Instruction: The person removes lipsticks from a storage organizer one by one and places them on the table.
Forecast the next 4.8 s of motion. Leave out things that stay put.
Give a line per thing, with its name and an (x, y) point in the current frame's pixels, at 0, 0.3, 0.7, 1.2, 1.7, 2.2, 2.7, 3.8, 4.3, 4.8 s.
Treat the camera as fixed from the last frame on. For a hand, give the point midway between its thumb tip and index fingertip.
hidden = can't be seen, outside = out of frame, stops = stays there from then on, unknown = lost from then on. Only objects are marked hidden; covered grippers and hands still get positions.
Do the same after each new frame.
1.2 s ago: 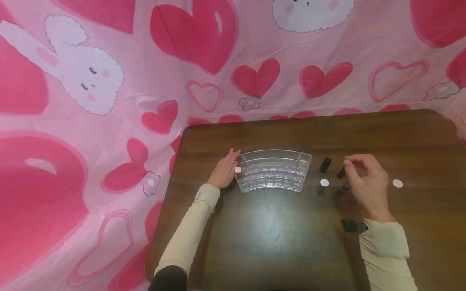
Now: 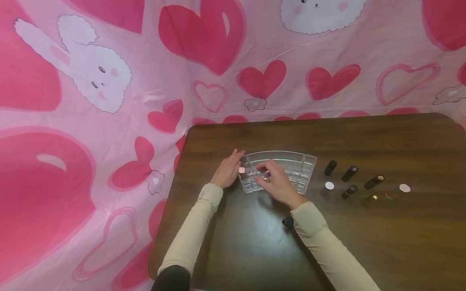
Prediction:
square lipstick with shiny rose-gold top: (242, 171) (242, 171) (242, 171) (242, 171) (243, 172) (242, 172) (243, 172) (247, 167) (253, 165) (265, 163)
right hand: (256, 174) (249, 175) (245, 175) (242, 174) (242, 174) (242, 174) (242, 174) (245, 168) (252, 166) (264, 164)

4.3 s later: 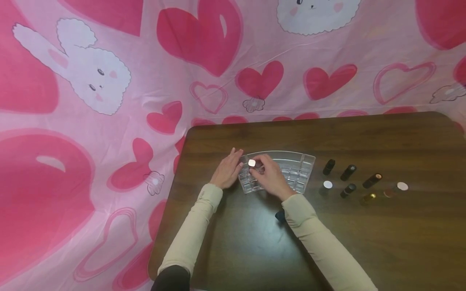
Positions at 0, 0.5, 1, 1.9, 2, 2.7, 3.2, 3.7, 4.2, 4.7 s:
square lipstick with shiny rose-gold top: (252, 165) (263, 163) (272, 163) (289, 163) (292, 163) (316, 163) (333, 165) (356, 167) (378, 173) (399, 179)
right hand: (251, 166) (262, 164) (272, 165) (289, 165) (293, 165) (318, 166) (336, 167) (357, 170) (380, 176) (401, 183)

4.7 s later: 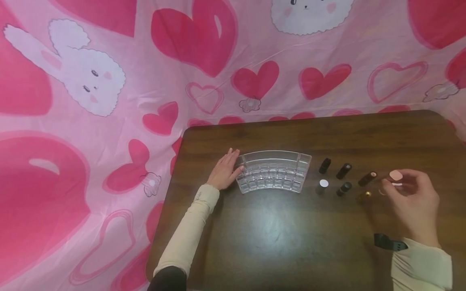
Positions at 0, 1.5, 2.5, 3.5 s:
square lipstick with shiny rose-gold top: (393, 177) (399, 200) (391, 202) (393, 203)
right hand: (395, 181) (402, 205) stops

